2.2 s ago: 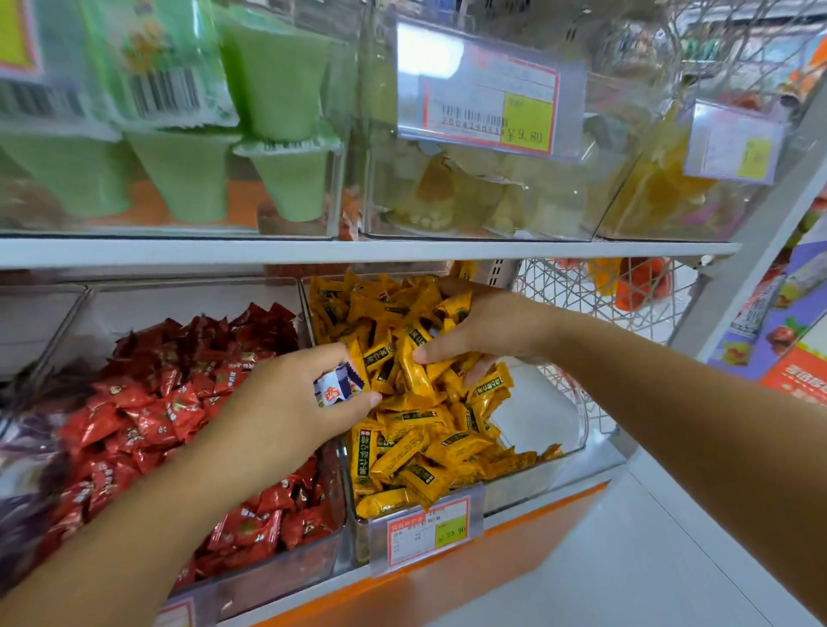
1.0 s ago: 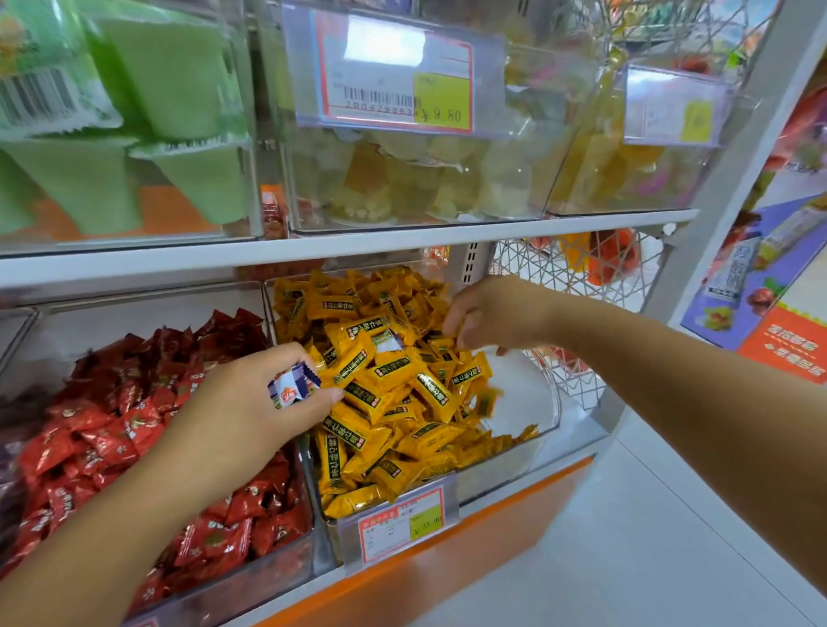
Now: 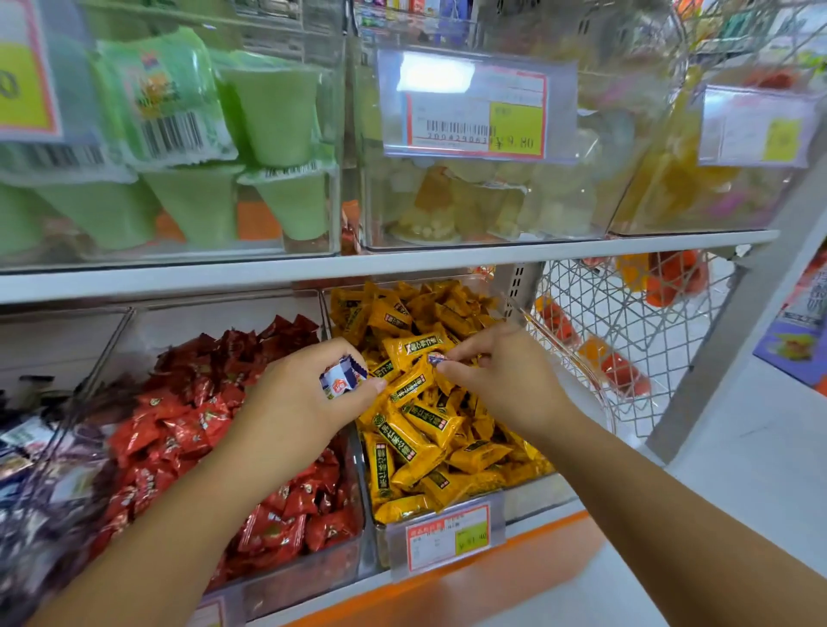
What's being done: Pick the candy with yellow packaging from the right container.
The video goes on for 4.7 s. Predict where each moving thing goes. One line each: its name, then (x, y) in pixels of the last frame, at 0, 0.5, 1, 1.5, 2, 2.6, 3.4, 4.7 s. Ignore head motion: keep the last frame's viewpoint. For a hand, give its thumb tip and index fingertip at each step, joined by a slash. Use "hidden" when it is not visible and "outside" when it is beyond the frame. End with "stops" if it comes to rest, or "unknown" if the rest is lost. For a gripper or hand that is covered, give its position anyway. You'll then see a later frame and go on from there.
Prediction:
bunch of purple-and-white candies: (342, 376) (345, 383) (332, 374) (332, 374) (311, 370) (314, 373) (311, 375) (307, 384)
purple-and-white candy: (437, 359) (378, 380) (357, 366) (357, 367) (324, 357) (321, 362) (313, 363) (313, 363)
left hand: (383, 381)/(362, 388) (394, 393)/(401, 356) (373, 377)/(372, 371) (372, 375)/(370, 371) (351, 368)/(351, 360) (353, 370)/(349, 367) (351, 377)/(346, 372) (348, 391)/(351, 385)
right hand: (436, 356)/(440, 364) (394, 379)/(391, 386) (407, 451)/(387, 397) (494, 438)/(474, 384) (358, 365)/(351, 331) (365, 323)/(358, 321) (376, 362)/(371, 351) (381, 362)/(370, 346)

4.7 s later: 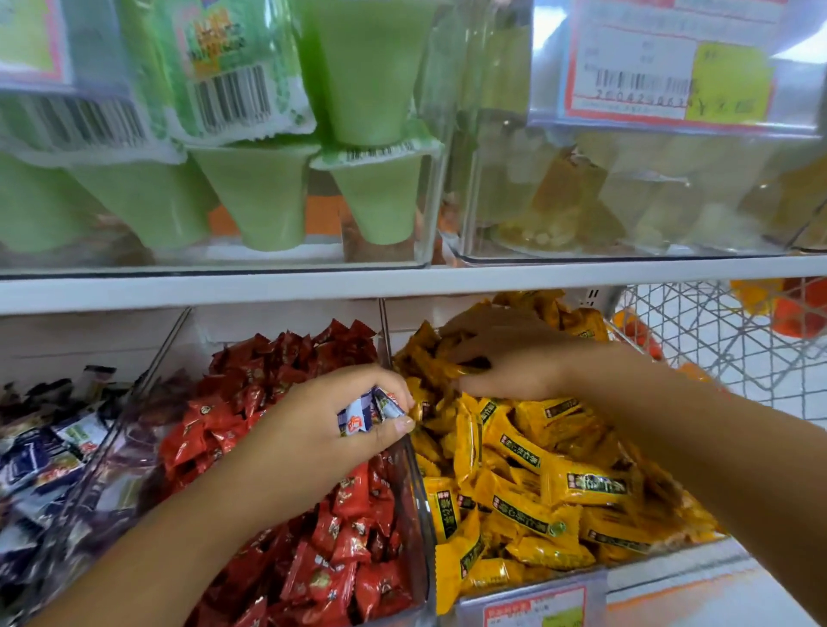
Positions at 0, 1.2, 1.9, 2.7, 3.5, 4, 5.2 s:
bunch of purple-and-white candies: (367, 410) (368, 411) (379, 404) (378, 408) (378, 407) (373, 430) (371, 392)
pile of yellow wrapped candies: (523, 446) (539, 457) (546, 458) (551, 461) (540, 458) stops
purple-and-white candy: (388, 405) (389, 404) (399, 398) (399, 402) (399, 400) (396, 423) (391, 384)
left hand: (413, 422)/(418, 415) (417, 424)/(418, 412) (425, 417)/(428, 405) (426, 422)/(427, 410) (423, 414)/(430, 406) (423, 443)/(427, 441) (428, 390)/(424, 392)
right hand: (445, 381)/(431, 360) (452, 386)/(440, 380) (486, 356)/(495, 318) (502, 299)/(485, 302) unknown

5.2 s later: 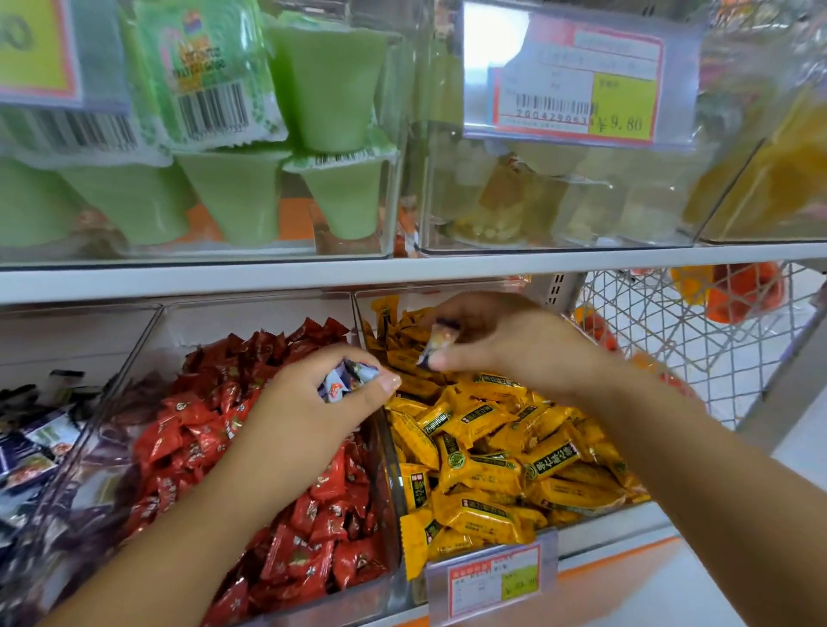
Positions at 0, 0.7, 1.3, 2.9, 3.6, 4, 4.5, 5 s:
bunch of purple-and-white candies: (345, 379) (358, 387) (361, 380) (367, 391) (368, 389) (368, 388) (368, 391) (367, 385)
pile of yellow wrapped candies: (488, 433) (488, 433) (488, 433) (488, 433) (501, 426) (500, 429) (494, 452) (494, 452)
purple-and-white candy: (438, 343) (382, 382) (386, 375) hidden hidden hidden hidden hidden
purple-and-white candy: hidden hidden (472, 316) (402, 406) stops
bunch of red wrapped candies: hidden hidden hidden hidden hidden hidden (477, 327) (488, 382)
left hand: (398, 375)/(394, 378) (404, 389)/(390, 385) (403, 381)/(392, 376) (409, 398)/(408, 393) (411, 395)/(409, 389) (410, 394)/(406, 389) (413, 395)/(406, 388) (410, 387)/(403, 381)
right hand: (426, 364)/(419, 326) (463, 339)/(459, 334) (472, 322)/(466, 309) (475, 332)/(453, 316) (460, 340)/(442, 333) (468, 331)/(452, 328) (466, 358)/(444, 327) (471, 309)/(460, 310)

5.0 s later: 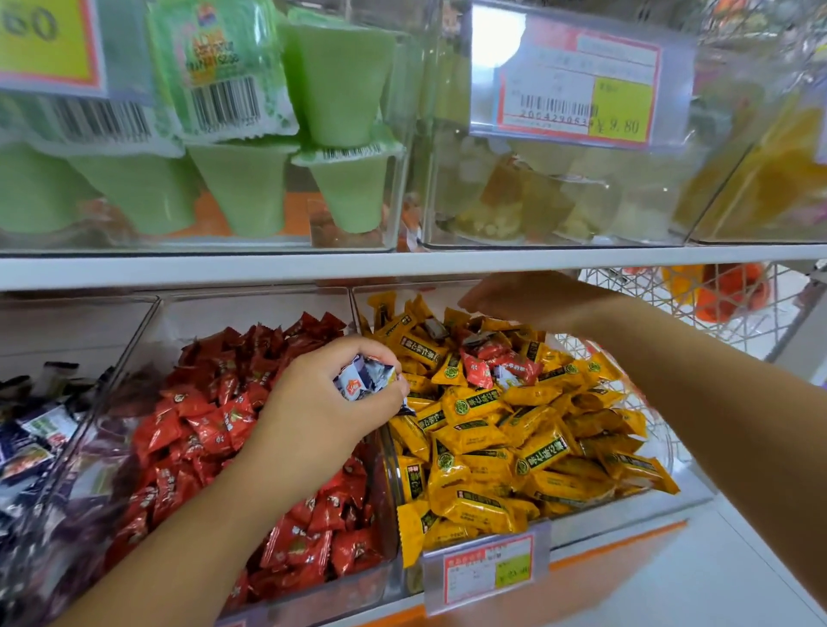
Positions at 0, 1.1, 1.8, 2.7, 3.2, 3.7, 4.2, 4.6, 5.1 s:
bunch of purple-and-white candies: (366, 378) (355, 369) (302, 358) (319, 363) (337, 374) (340, 359) (276, 372) outside hidden
purple-and-white candy: (401, 394) (398, 395) (356, 392) (370, 398) (390, 409) (394, 394) (336, 410) hidden hidden
small bunch of purple-and-white candies: hidden hidden (471, 335) (523, 350) (514, 386) (553, 375) (512, 366) (142, 374) hidden
purple-and-white candy: hidden (415, 401) (415, 401) (514, 356) (492, 412) (493, 414) (459, 362) (62, 378) hidden
left hand: (408, 380)/(402, 374) (405, 371)/(392, 363) (350, 354)/(341, 346) (371, 360)/(357, 352) (386, 372)/(377, 364) (389, 357)/(379, 346) (331, 368)/(319, 358) outside outside
right hand: (468, 305)/(456, 306) (463, 330)/(459, 331) (457, 334)/(444, 323) (507, 362)/(496, 333) (496, 412)/(469, 390) (515, 382)/(486, 365) (454, 376)/(445, 348) (56, 396)/(74, 369) (89, 360)/(55, 351)

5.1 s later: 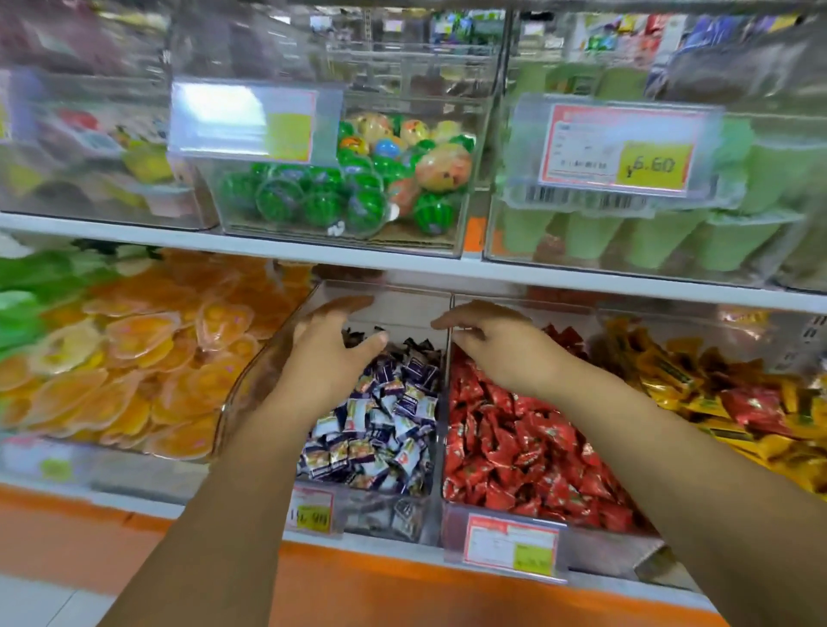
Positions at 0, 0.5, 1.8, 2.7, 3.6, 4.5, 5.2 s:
left hand: (387, 327)/(364, 300) (694, 386)/(703, 362) (689, 451)/(708, 421) (730, 450)/(726, 435) (731, 450)/(718, 434) (719, 456)/(715, 430) (731, 449)/(716, 419)
right hand: (454, 329)/(431, 320) outside/(785, 373) (698, 344)/(676, 321) (672, 341)/(657, 311) (741, 385)/(728, 371) (737, 329)/(716, 334) (705, 366)/(710, 371)

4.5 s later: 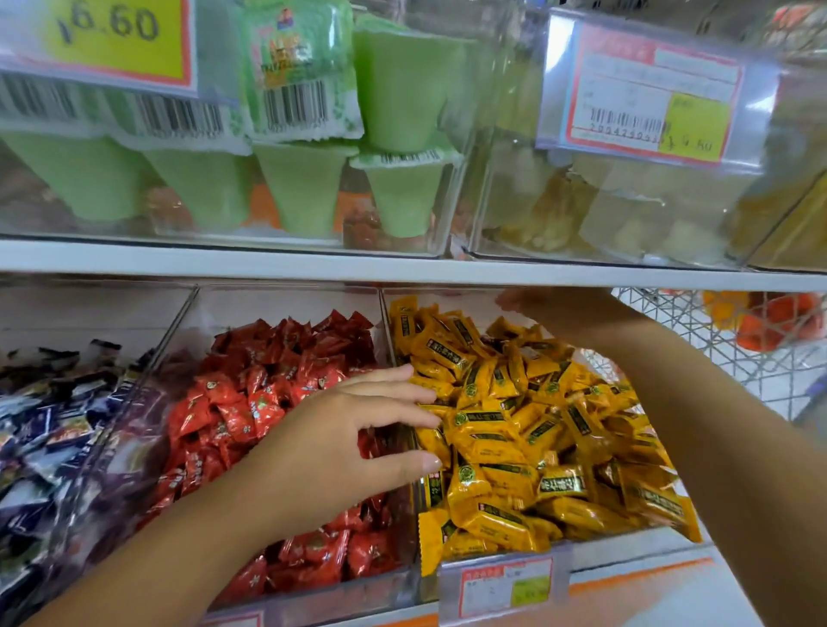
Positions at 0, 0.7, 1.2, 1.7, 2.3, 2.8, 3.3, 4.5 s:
purple-and-white candy: hidden hidden hidden (446, 343) (391, 376) (403, 369) (403, 370) (381, 391)
left hand: (442, 465)/(454, 426) (450, 456)/(456, 412) (451, 443)/(451, 408) (464, 347)/(469, 355) (422, 368)/(433, 373) (421, 367)/(426, 367) (419, 371)/(437, 372) (399, 394)/(416, 392)
right hand: (504, 299)/(491, 305) (496, 336)/(503, 340) (496, 330)/(501, 339) (479, 341)/(462, 344) (499, 356)/(493, 355) (506, 351)/(489, 356) (518, 335)/(494, 335) (508, 347)/(499, 329)

